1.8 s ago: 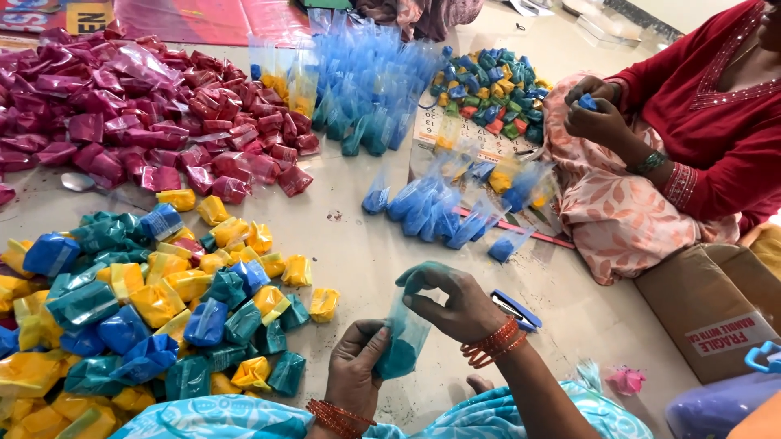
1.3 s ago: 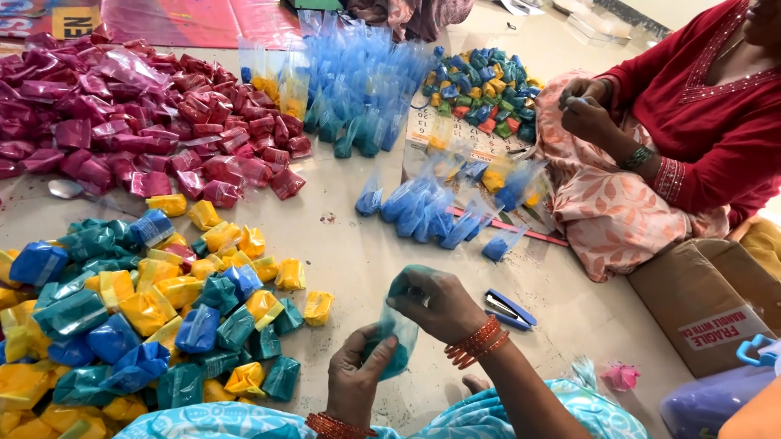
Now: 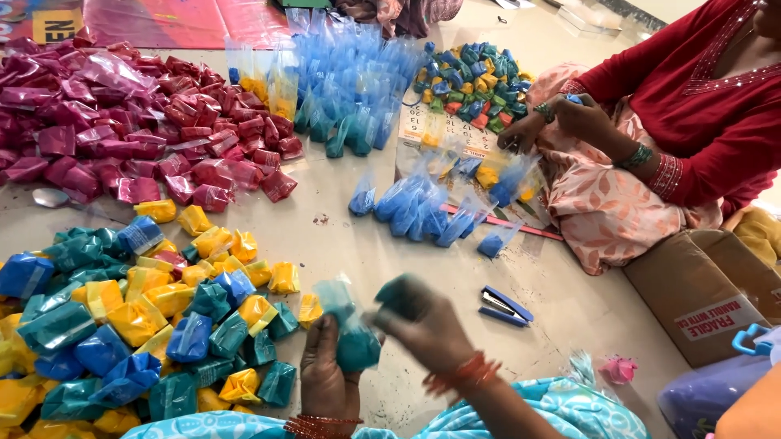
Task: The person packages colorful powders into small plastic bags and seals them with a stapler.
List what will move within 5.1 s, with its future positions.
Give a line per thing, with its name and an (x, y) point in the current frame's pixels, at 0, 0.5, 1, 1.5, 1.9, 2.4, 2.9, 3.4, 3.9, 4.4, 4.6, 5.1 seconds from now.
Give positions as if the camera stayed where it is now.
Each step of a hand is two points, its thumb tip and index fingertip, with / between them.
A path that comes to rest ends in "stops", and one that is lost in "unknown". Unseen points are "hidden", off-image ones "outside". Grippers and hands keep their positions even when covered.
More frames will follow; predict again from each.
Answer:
small plastic bag of teal powder: (353, 334) (348, 340) (348, 336) (334, 329) (339, 329) (366, 314) (360, 325) (361, 331) (359, 331) (360, 338) (363, 338) (360, 344)
left hand: (327, 323)/(336, 314) (333, 320)/(339, 316) (344, 319)/(346, 312) (335, 317)/(333, 309) (338, 317)/(339, 312) (364, 329)/(349, 308) (348, 324)/(348, 314) (347, 335)/(343, 324) (335, 333)/(341, 328) (342, 342)/(346, 330) (337, 343)/(348, 332) (335, 344)/(346, 334)
right hand: (379, 308)/(384, 299) (364, 331)/(370, 318) (365, 327)/(372, 314) (349, 343)/(363, 323) (361, 332)/(367, 322) (373, 319)/(373, 311) (377, 319)/(371, 312) (379, 325)/(373, 319) (375, 330)/(373, 325) (379, 333)/(376, 329) (376, 338)/(374, 333) (375, 340)/(371, 331)

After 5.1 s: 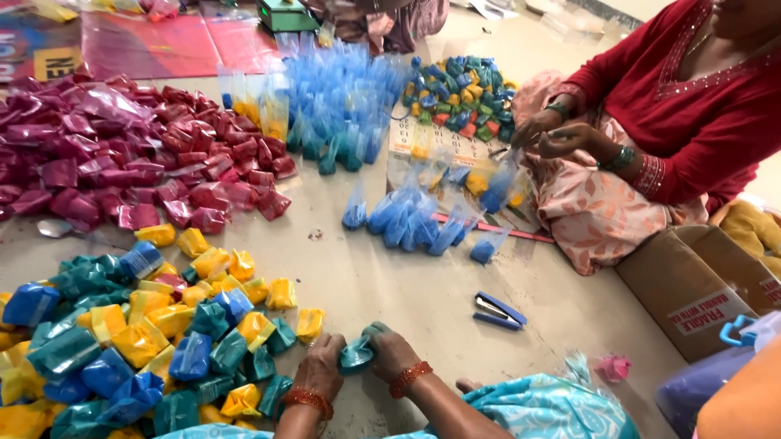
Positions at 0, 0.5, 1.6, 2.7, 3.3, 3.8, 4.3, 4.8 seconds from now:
small plastic bag of teal powder: (355, 355) (350, 355) (353, 351) (348, 370) stops
left hand: (330, 356)/(341, 346) (332, 353)/(349, 337) (330, 354)/(339, 346) (331, 353)/(332, 345) (337, 356)/(338, 348) (328, 352)/(325, 344) stops
right hand: (370, 351)/(367, 342) (367, 346)/(362, 338) (371, 347)/(368, 342) (354, 343)/(349, 334) (360, 348)/(351, 344) (354, 347)/(349, 335) (356, 349)/(352, 348) (359, 353)/(351, 340)

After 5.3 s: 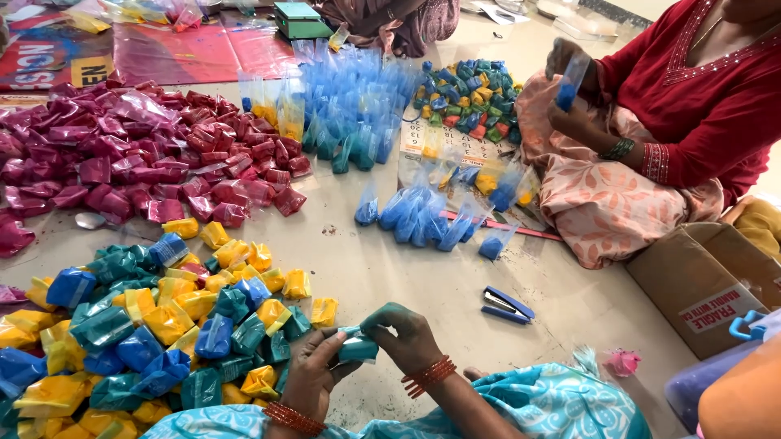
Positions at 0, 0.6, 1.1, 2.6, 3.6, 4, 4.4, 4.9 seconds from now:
small plastic bag of teal powder: (356, 346) (364, 349) (363, 353) (366, 348) (185, 318) stops
blue stapler: (508, 307) (508, 307) (508, 307) (379, 330) (517, 281) stops
small plastic bag of blue powder: (454, 232) (454, 232) (454, 232) (454, 232) (454, 232) (455, 229) (385, 278) (343, 334)
left hand: (337, 332)/(348, 329) (350, 342)/(355, 339) (352, 348)/(356, 338) (361, 347)/(354, 342) (288, 321)/(271, 294) (334, 331)/(327, 310) (326, 314)/(356, 317) (297, 320)/(333, 315)
right hand: (371, 331)/(368, 327) (383, 344)/(367, 337) (369, 344)/(363, 334) (379, 348)/(365, 321) (452, 254)/(467, 218) (458, 244)/(469, 225) (418, 265)/(415, 243) (366, 316)/(392, 297)

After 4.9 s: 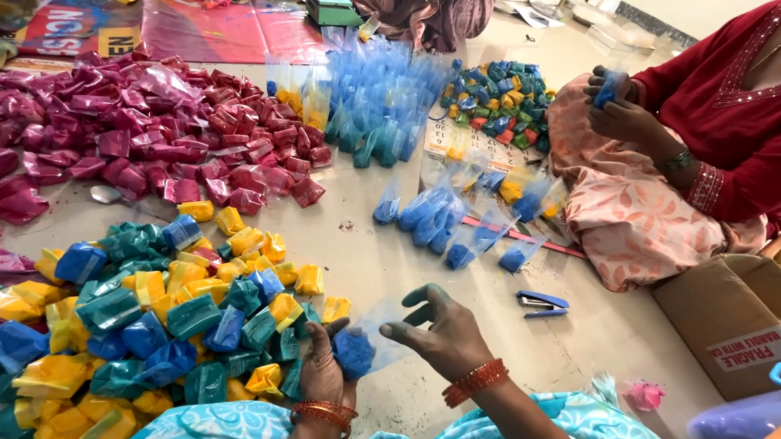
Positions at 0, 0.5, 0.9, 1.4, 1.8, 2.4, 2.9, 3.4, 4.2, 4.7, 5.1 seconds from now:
small plastic bag of blue powder: (356, 349) (391, 319) (398, 332) (364, 351) (401, 343) (402, 315) (371, 350) (357, 361) (354, 365) (355, 367) (368, 352)
left hand: (307, 326)/(344, 322) (311, 329)/(321, 324) (311, 332)/(327, 330) (320, 327)/(363, 329) (316, 334)/(333, 334) (318, 333)/(339, 333) (323, 330)/(357, 343) (301, 332)/(329, 334) (312, 333)/(360, 333) (306, 329)/(361, 327) (304, 334)/(351, 342)
right hand: (383, 332)/(409, 313) (430, 317)/(418, 305) (405, 336)/(404, 318) (381, 373)/(383, 352) (431, 321)/(412, 320) (439, 308)/(424, 302) (394, 340)/(392, 340) (402, 337)/(383, 340) (381, 371)/(381, 361) (381, 368)/(379, 370) (424, 327)/(407, 312)

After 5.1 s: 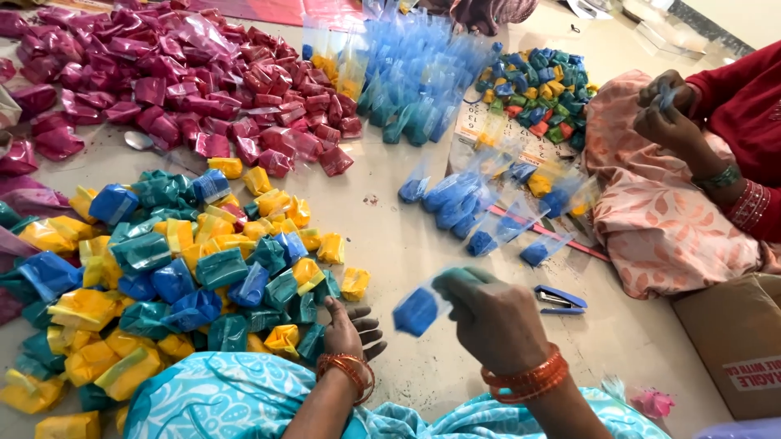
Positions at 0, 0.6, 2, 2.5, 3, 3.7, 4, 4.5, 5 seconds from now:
small plastic bag of blue powder: (417, 310) (418, 301) (421, 333) (429, 338) (401, 315) (395, 327) (408, 341) (398, 326) (391, 314)
left hand: (325, 298)/(369, 311) (330, 295)/(367, 308) (411, 314)/(423, 308) (420, 320)/(433, 317) (382, 299)/(388, 295) (363, 297)/(387, 283) (381, 302)/(407, 287) (364, 298)/(389, 287) (380, 299)/(389, 285)
right hand: (454, 302)/(439, 285) (438, 291)/(430, 287) (436, 293)/(442, 285) (432, 293)/(437, 287) (444, 280)/(445, 279) (428, 293)/(432, 277) (421, 316)/(418, 288) (420, 299)/(425, 296) (409, 311)/(414, 298)

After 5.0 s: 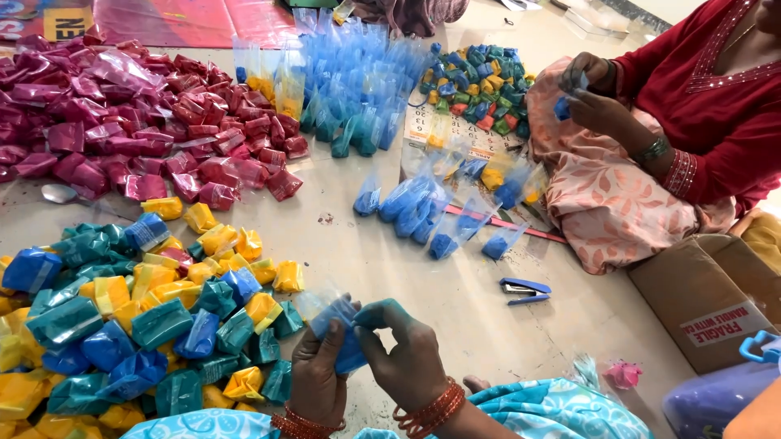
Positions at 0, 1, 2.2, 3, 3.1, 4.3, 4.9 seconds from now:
small plastic bag of blue powder: (343, 338) (357, 364) (343, 333) (342, 335) (343, 333) (356, 331) (357, 345)
left hand: (332, 323)/(341, 305) (320, 326)/(349, 297) (326, 320)/(337, 305) (340, 322)/(336, 311) (344, 321)/(342, 308) (357, 324)/(342, 329) (347, 344)/(342, 337)
right hand: (359, 333)/(363, 318) (373, 336)/(371, 333) (368, 321)/(376, 317) (379, 313)/(383, 306) (364, 324)/(368, 308) (370, 322)/(379, 320) (370, 341)/(369, 328)

